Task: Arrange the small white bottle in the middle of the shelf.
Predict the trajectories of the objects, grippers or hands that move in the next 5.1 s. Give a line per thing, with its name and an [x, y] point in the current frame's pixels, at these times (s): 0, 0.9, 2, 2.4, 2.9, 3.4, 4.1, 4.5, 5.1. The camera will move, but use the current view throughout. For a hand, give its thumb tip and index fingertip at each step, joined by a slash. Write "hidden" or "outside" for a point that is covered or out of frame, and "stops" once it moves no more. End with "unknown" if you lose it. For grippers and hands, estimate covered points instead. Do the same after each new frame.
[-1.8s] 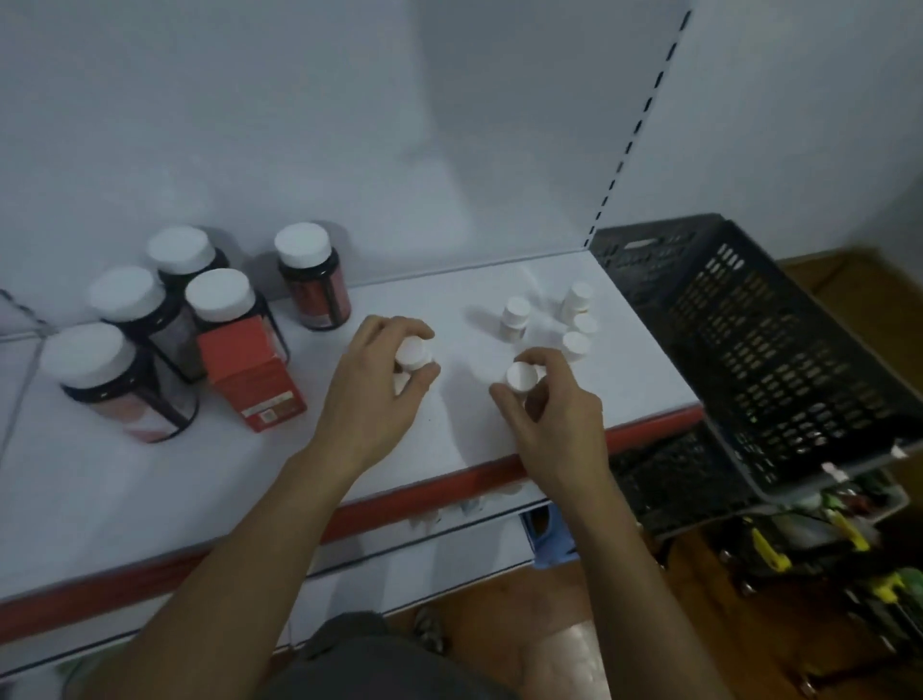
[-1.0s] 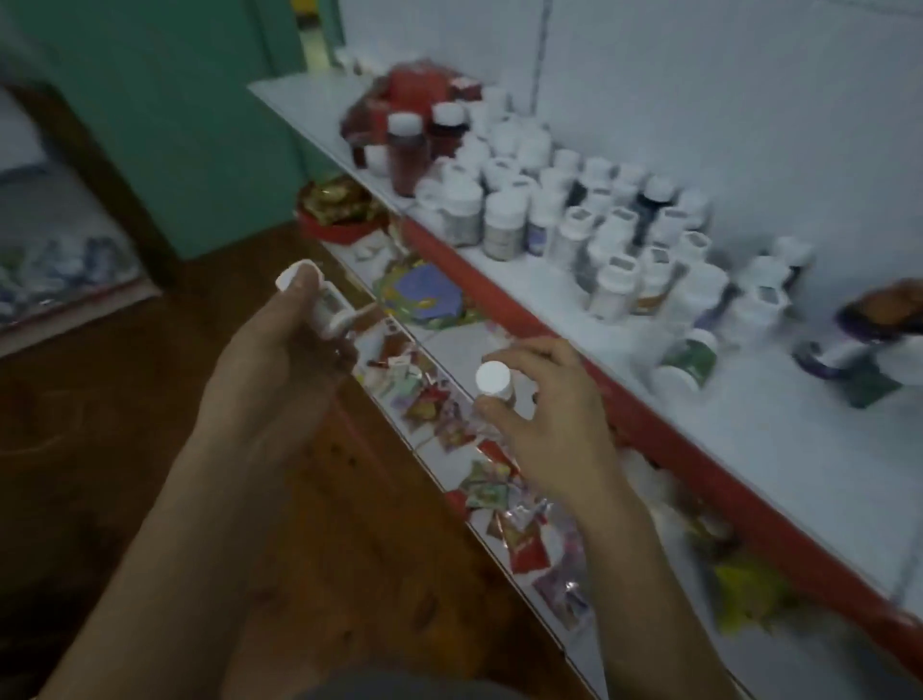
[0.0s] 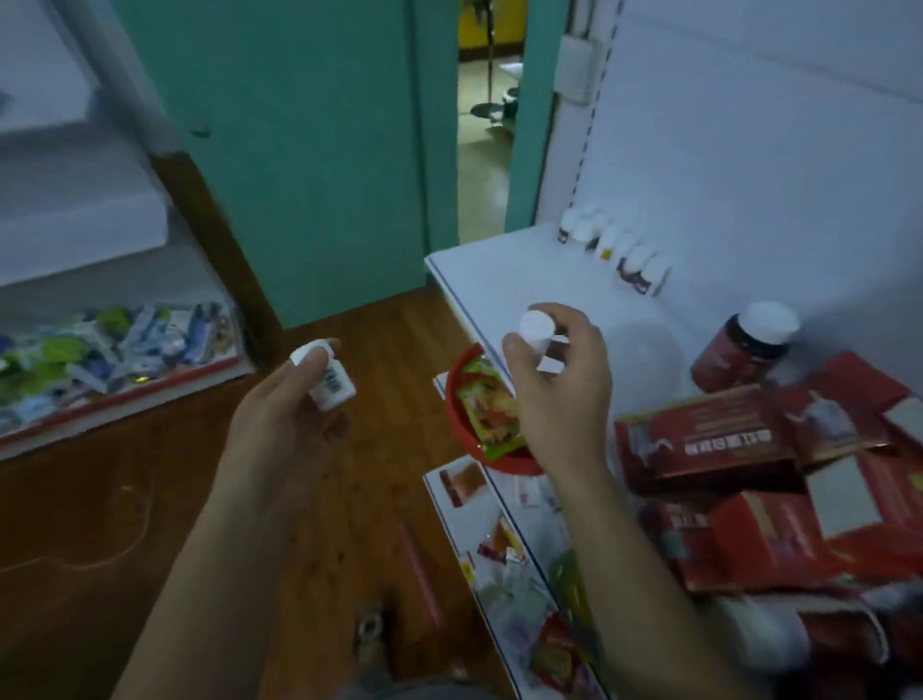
small white bottle with barcode: [325, 375] [595, 260] [595, 260] [595, 257] [601, 249] [594, 243] [594, 243] [594, 243] hidden
small white bottle with yellow label: [537, 333] [617, 264] [617, 264] [617, 264] [612, 258] [607, 255] [607, 255] [607, 255] hidden
brown Fe bottle with white cap: [744, 348] [744, 348] [682, 340] [673, 353] [673, 353] [673, 353] [691, 356] [669, 338] hidden
dark red box with gold trim: [707, 439] [707, 439] [707, 439] [707, 439] [707, 439] [707, 439] [707, 439] [661, 398] hidden
left hand: [330, 348]/[346, 346] [543, 277]/[562, 251] [659, 350]/[738, 285] [585, 252]/[595, 239] [591, 245]/[607, 238] [561, 232]/[564, 217] [666, 354]/[715, 303] [671, 344]/[700, 281] unknown
right hand: [509, 342]/[528, 318] [546, 300]/[586, 277] [701, 373]/[723, 358] [615, 239]/[627, 228] [604, 270]/[613, 247] [594, 258]/[621, 234] [654, 398]/[723, 384] [663, 370]/[761, 365] unknown

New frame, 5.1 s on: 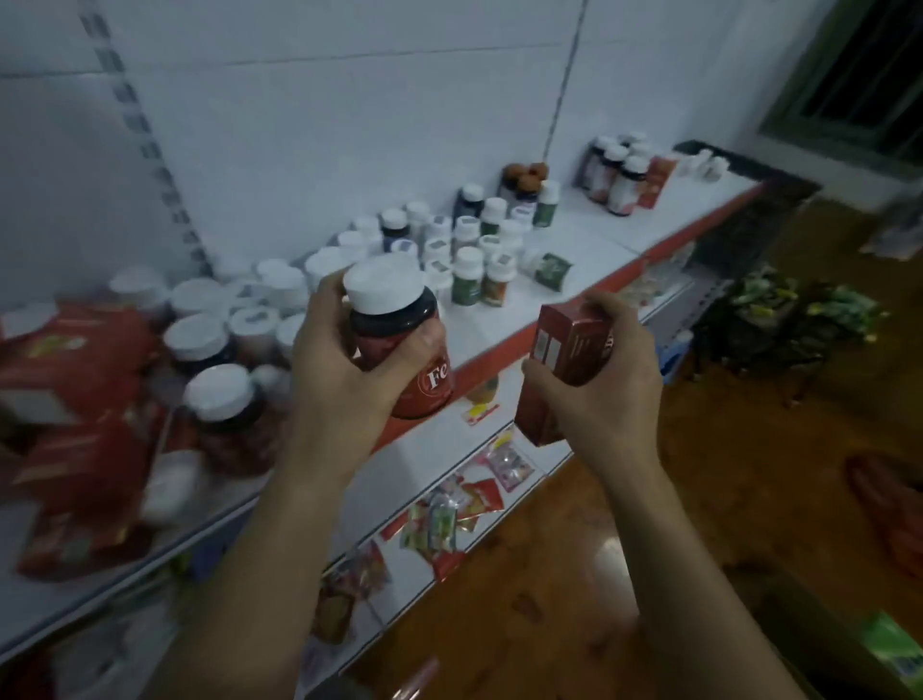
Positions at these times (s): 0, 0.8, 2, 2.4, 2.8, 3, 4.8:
small white bottle with barcode: hidden [696, 165] [696, 165] [696, 165] [706, 163] [728, 135] outside
small white bottle: hidden hidden hidden [736, 156] [726, 167] [723, 156] outside
brown Fe bottle with white cap: [398, 335] [697, 198] [670, 155] stops
dark red box with gold trim: [565, 368] [790, 237] [679, 141] stops
left hand: [435, 325]/[390, 270] [721, 156]/[719, 169] [695, 148]/[694, 131] [714, 155]/[706, 142] [715, 162]/[708, 153] [735, 132]/[729, 121] outside
right hand: [525, 358]/[590, 291] [758, 241]/[811, 194] [698, 126]/[697, 111] [734, 155]/[726, 151] [720, 169]/[715, 164] [716, 159]/[713, 154] outside

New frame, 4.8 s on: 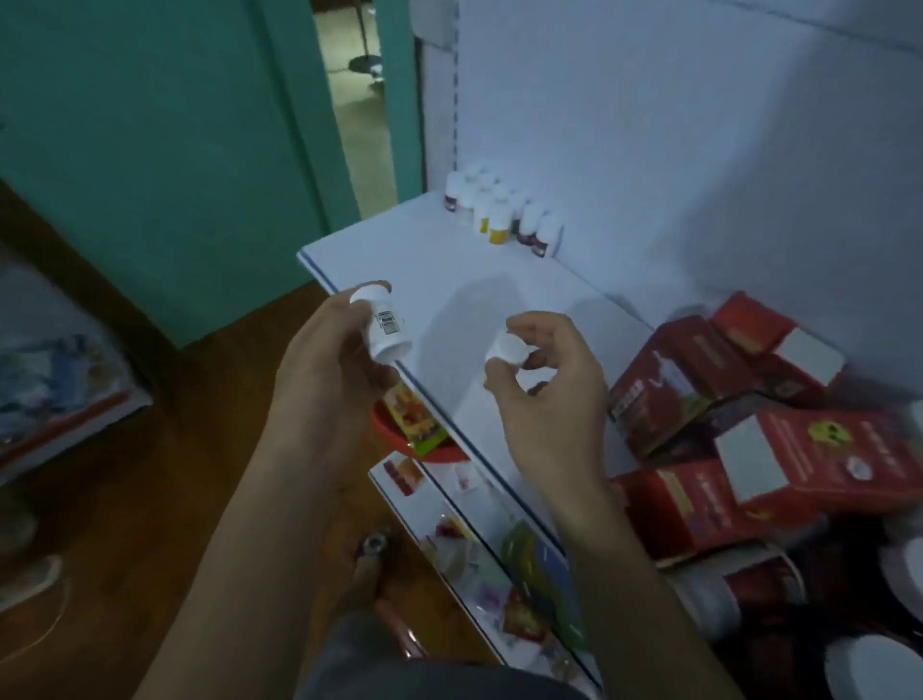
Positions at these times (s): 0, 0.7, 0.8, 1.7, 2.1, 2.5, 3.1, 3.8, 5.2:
small white bottle with barcode: [381, 323] [519, 221] [516, 228] [516, 230] [516, 230] [516, 230] hidden hidden hidden
small white bottle: [506, 355] [537, 230] [530, 234] [531, 234] [532, 234] [532, 234] hidden hidden hidden
dark red box with gold trim: [681, 384] [681, 384] [681, 384] [681, 384] [690, 384] [653, 322] hidden hidden hidden
red box with yellow cartoon: [815, 460] [815, 460] [815, 460] [815, 460] [815, 460] [820, 441] hidden hidden hidden
left hand: [366, 294]/[388, 281] [513, 224]/[526, 209] [511, 230]/[525, 216] [585, 240]/[605, 236] [700, 379]/[737, 361] [678, 309]/[686, 252] unknown
right hand: [493, 355]/[505, 326] [536, 245]/[549, 225] [529, 255]/[547, 233] [559, 284]/[583, 272] [701, 479]/[754, 515] [716, 398]/[887, 403] unknown

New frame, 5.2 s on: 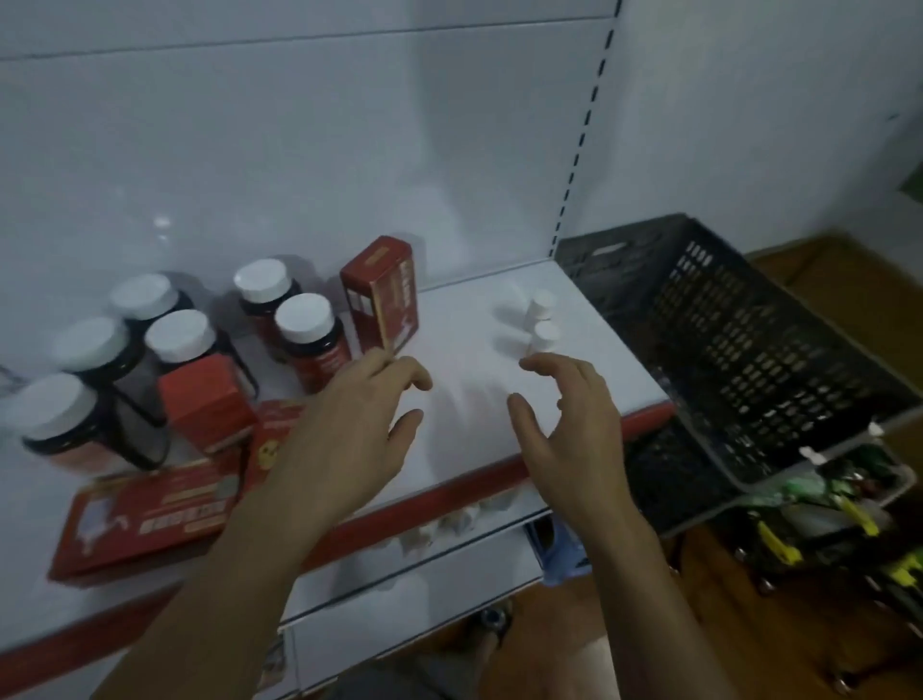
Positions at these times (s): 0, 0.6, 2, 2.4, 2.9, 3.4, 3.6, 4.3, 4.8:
small white bottle: [542, 339] [547, 338] outside hidden hidden hidden hidden outside outside
left hand: [422, 409]/[431, 383] [551, 315]/[564, 294] unknown
right hand: [514, 397]/[524, 361] [553, 347]/[568, 313] outside unknown

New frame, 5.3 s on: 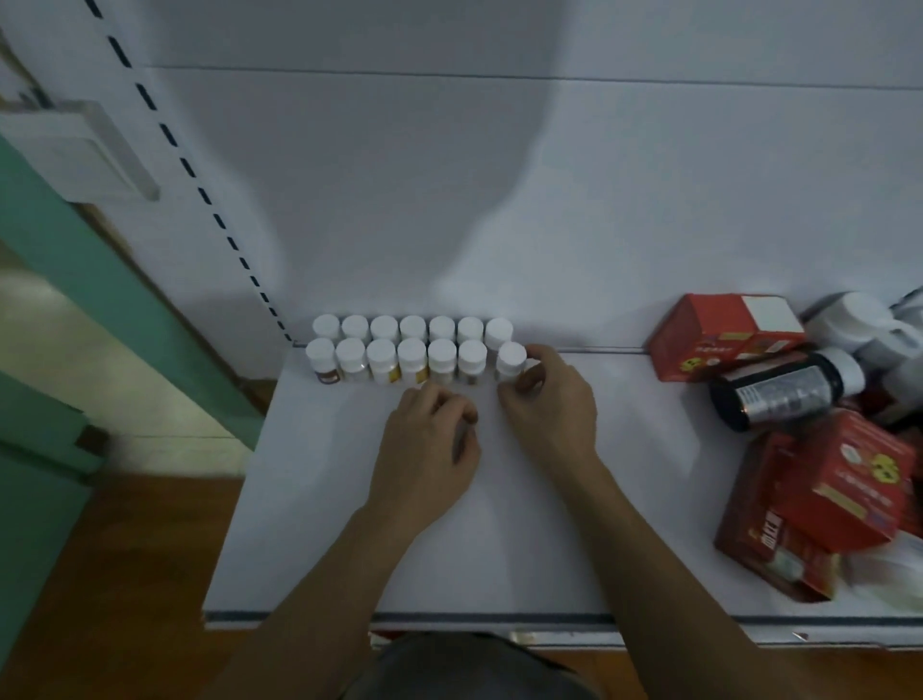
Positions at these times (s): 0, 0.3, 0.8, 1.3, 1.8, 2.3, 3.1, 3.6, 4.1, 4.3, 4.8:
red box with yellow cartoon: [845, 479] [845, 479] [845, 479] [851, 468] [706, 404] [801, 315] outside outside outside outside outside
dark red box with white lettering: [772, 527] [772, 527] [772, 527] [772, 527] [785, 487] outside outside outside outside outside outside
left hand: [468, 431]/[468, 423] [468, 436]/[467, 420] [484, 444]/[483, 420] outside/[918, 478] [765, 440]/[740, 403] [872, 333]/[843, 296] outside outside outside outside outside
right hand: [508, 383]/[515, 358] [510, 397]/[519, 353] [553, 435]/[556, 403] outside [751, 546]/[773, 468] outside outside outside outside outside outside

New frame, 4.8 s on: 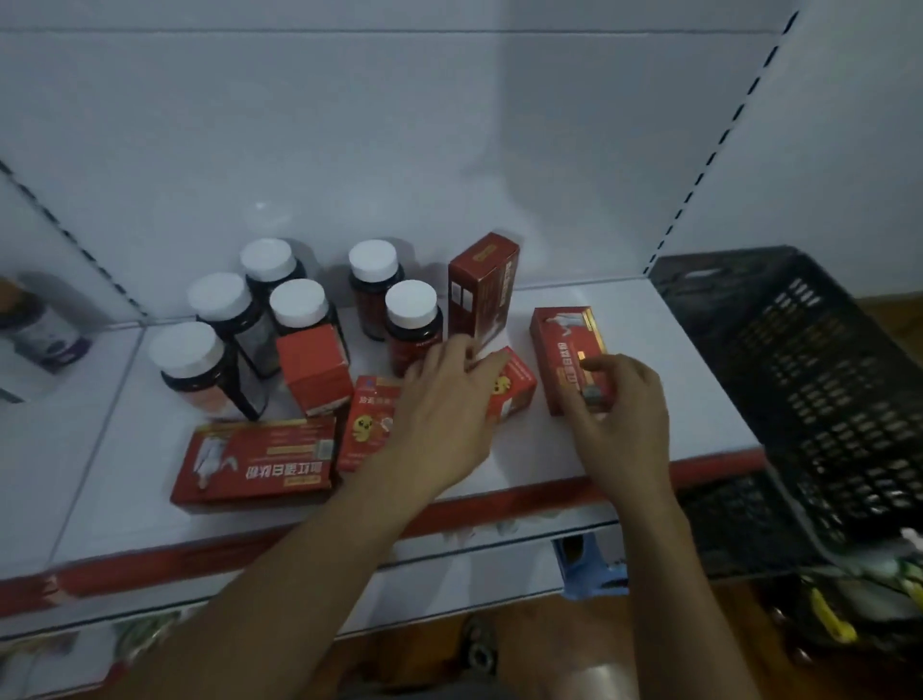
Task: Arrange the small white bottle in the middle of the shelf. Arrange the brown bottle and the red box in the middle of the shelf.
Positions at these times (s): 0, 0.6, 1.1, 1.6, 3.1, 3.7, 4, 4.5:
left hand: [492, 407]/[503, 344] outside outside outside outside outside outside outside
right hand: [557, 387]/[590, 362] outside outside outside outside outside outside outside

